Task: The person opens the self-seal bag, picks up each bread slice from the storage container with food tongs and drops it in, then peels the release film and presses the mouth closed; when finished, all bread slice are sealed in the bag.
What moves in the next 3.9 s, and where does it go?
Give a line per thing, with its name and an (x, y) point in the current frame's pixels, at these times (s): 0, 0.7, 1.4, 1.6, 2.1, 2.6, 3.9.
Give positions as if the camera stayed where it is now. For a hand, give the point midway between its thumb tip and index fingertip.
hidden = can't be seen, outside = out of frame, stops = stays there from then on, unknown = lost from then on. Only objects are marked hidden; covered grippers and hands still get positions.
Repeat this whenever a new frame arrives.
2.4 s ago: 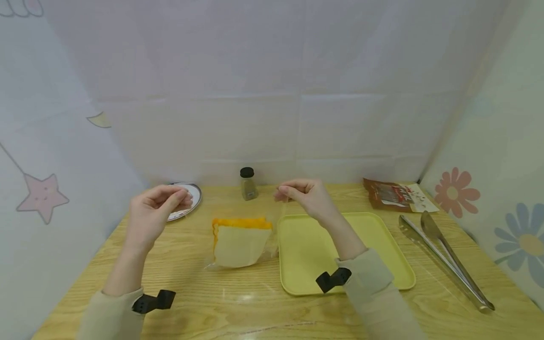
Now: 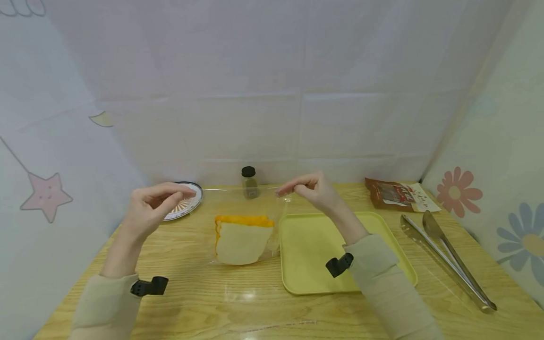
right hand: (278, 190) (268, 192) (270, 190) (271, 194) (271, 192) (266, 190) (202, 197)

